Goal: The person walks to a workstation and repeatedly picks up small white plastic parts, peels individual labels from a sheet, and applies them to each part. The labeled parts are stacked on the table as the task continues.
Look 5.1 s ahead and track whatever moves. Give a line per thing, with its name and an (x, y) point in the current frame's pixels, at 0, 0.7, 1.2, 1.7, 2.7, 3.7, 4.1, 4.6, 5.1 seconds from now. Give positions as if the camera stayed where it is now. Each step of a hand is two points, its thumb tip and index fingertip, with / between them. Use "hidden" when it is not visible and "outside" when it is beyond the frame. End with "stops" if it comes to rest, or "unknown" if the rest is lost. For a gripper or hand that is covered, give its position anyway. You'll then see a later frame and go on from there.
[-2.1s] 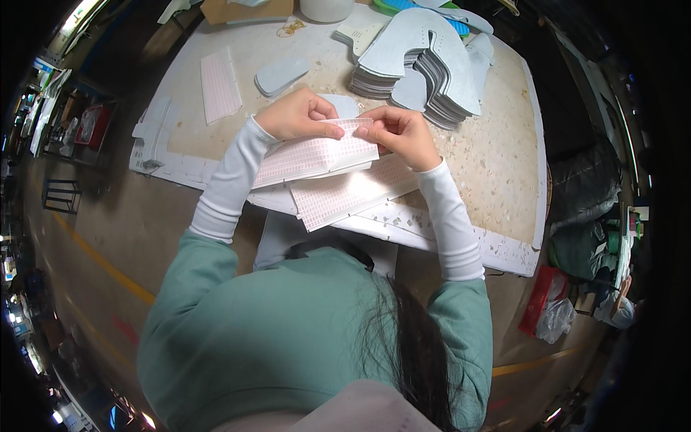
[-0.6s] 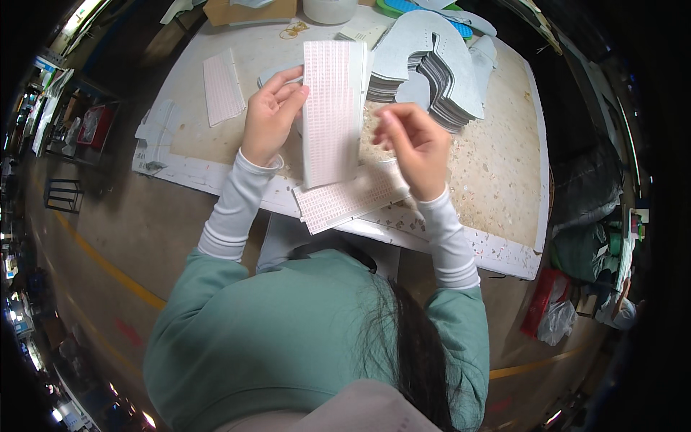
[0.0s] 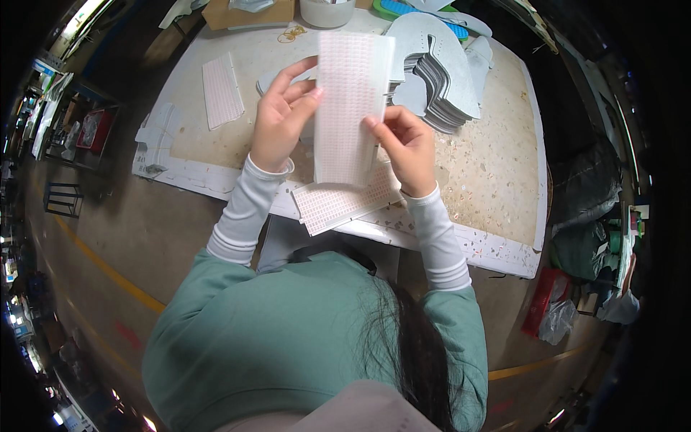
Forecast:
pink label sheets: (351, 108) (407, 100) (394, 120) (350, 159) (315, 158) (311, 160) (312, 161) (313, 162) (316, 170)
left hand: (321, 96)/(319, 68) (339, 119)/(337, 105) (330, 138)/(331, 127) (321, 140)/(314, 140) (323, 137)/(324, 135) (321, 138)/(317, 141) (322, 138)/(319, 140) (325, 141)/(322, 144) (329, 150)/(328, 151)
right hand: (368, 121)/(373, 112) (364, 126)/(362, 114) (408, 108)/(411, 93) (351, 139)/(358, 129) (374, 133)/(375, 130) (372, 135)/(369, 120) (372, 137)/(364, 110) (366, 142)/(361, 106) (362, 150)/(352, 109)

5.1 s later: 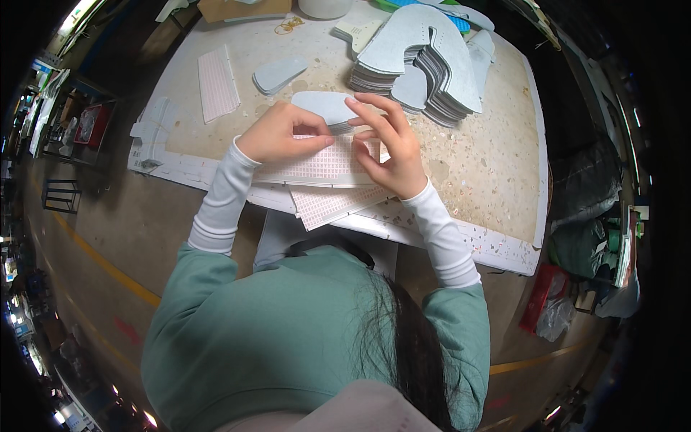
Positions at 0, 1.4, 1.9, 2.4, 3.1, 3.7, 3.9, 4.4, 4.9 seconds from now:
pink label sheets: (313, 163) (338, 165) stops
thin stack of small grey oblong pieces: (326, 108) (329, 113) (326, 113) (326, 114) (329, 114) (335, 115) (331, 119) stops
left hand: (326, 143)/(325, 144) (334, 116)/(342, 87) (333, 116)/(341, 90) (331, 116)/(337, 96) (333, 122)/(335, 98) (330, 116)/(339, 95) (331, 121)/(337, 100) (332, 121)/(337, 104) (326, 121)/(332, 88)
right hand: (360, 144)/(350, 101) (355, 111)/(355, 107) (355, 109)/(352, 92) (354, 107)/(350, 99) (358, 99)/(357, 84) (361, 103)/(353, 68) (356, 112)/(334, 66) (357, 111)/(336, 66) (350, 95)/(344, 80)

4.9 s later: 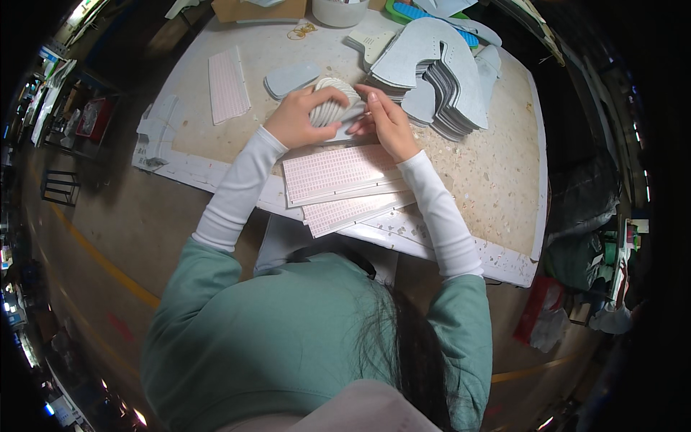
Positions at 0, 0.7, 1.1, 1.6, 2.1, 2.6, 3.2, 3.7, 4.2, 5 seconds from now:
left hand: (337, 130)/(344, 97) (303, 74)/(301, 48) (349, 119)/(355, 102) (352, 161)/(357, 144) (350, 155)/(348, 152) (348, 153)/(347, 153) (349, 156)/(347, 156) (344, 146)/(342, 145) (344, 127)/(350, 115) (346, 133)/(348, 111)
right hand: (361, 105)/(356, 90) (403, 136)/(397, 124) (391, 161)/(394, 147) (382, 167)/(388, 155) (387, 148)/(391, 141) (382, 151)/(385, 141) (380, 154)/(376, 128) (385, 142)/(392, 107) (395, 105)/(395, 98) (361, 125)/(361, 121)

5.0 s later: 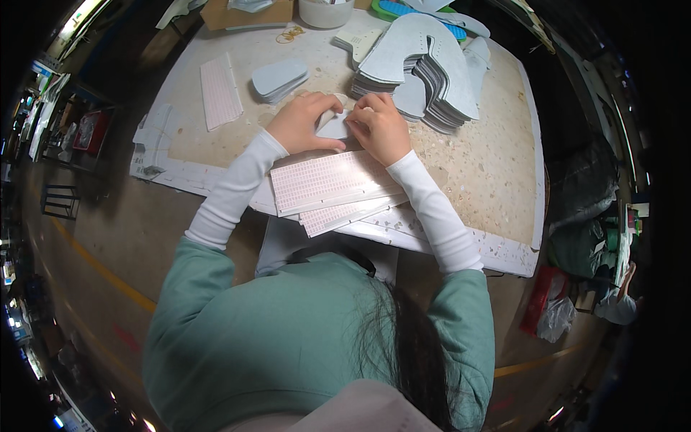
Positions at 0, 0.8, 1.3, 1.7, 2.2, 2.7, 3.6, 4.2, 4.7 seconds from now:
pink label sheets: (336, 180) (336, 180) (336, 180) (336, 180) (336, 180) (336, 180) (336, 180) (336, 180) (355, 169)
left hand: (338, 132)/(339, 110) (340, 142)/(339, 112) (330, 127)/(341, 121) (334, 133)/(341, 125) (331, 125)/(338, 109) (338, 135)/(337, 113) (335, 129)/(337, 113) (286, 76)/(287, 63) (304, 90)/(304, 87)
right hand: (353, 123)/(352, 120) (353, 117)/(357, 100) (353, 120)/(356, 99) (361, 114)/(364, 92) (355, 121)/(358, 103) (359, 119)/(357, 98) (379, 103)/(385, 93) (380, 139)/(380, 128) (409, 140)/(409, 136)

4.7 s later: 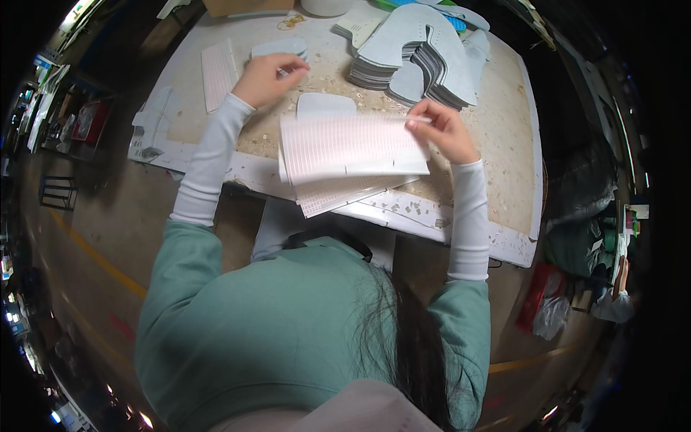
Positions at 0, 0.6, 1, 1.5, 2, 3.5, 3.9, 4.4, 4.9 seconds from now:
pink label sheets: (352, 148) (523, 153) (500, 166) stops
pink label sheet: (353, 189) (536, 162) (516, 175) stops
thin stack of small grey oblong pieces: (326, 106) (331, 115) (361, 107) (409, 94) (410, 81) stops
stack of small grey oblong pieces: (280, 52) (280, 52) (280, 52) (280, 52) (281, 60) (326, 126) (313, 125) (272, 96) (285, 108)
left hand: (303, 74)/(303, 71) (326, 124)/(325, 102) (360, 111)/(363, 94) (294, 37)/(286, 26) (281, 59)/(272, 59) (330, 151)/(308, 98) (323, 153)/(287, 98) (257, 121)/(293, 100) (278, 111)/(303, 103)
right hand: (407, 124)/(407, 120) (520, 191)/(530, 187) (485, 157)/(490, 145) (417, 109)/(407, 108) (418, 93)/(411, 94) (391, 101)/(379, 82) (319, 150)/(324, 102) (281, 114)/(299, 93) (342, 69)/(336, 64)

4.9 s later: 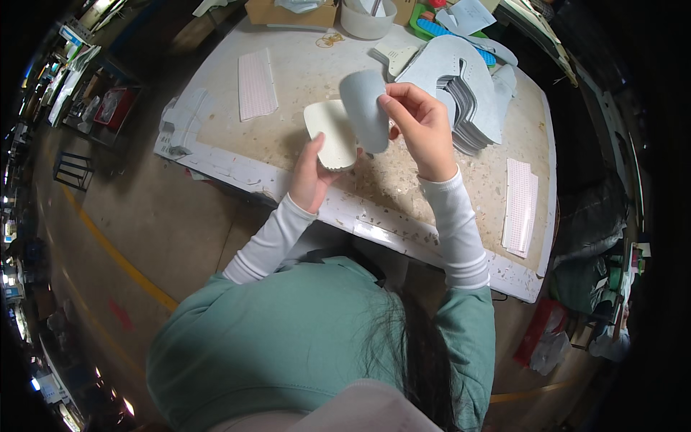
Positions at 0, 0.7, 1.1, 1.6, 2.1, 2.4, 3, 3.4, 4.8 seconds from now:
stack of small grey oblong pieces: (330, 134) (323, 139) (320, 129) (283, 106) (308, 111) (346, 144) (344, 132) (310, 145) hidden
yellow rubber band: hidden hidden hidden (330, 44) (346, 95) (342, 106) (333, 134) (308, 145) hidden
left hand: (314, 130)/(337, 124) (318, 158)/(307, 121) (319, 154)/(308, 123) (271, 108)/(291, 102) (292, 110)/(323, 102) (351, 157)/(350, 130) (350, 163)/(341, 126) (321, 164)/(297, 132) (255, 103)/(245, 99)
right hand: (382, 98)/(376, 93) (355, 114)/(342, 107) (340, 84)/(330, 85) (326, 47)/(334, 45) (351, 87)/(330, 84) (333, 155)/(318, 101) (343, 144)/(345, 106) (328, 147)/(319, 117) (465, 52)/(459, 41)

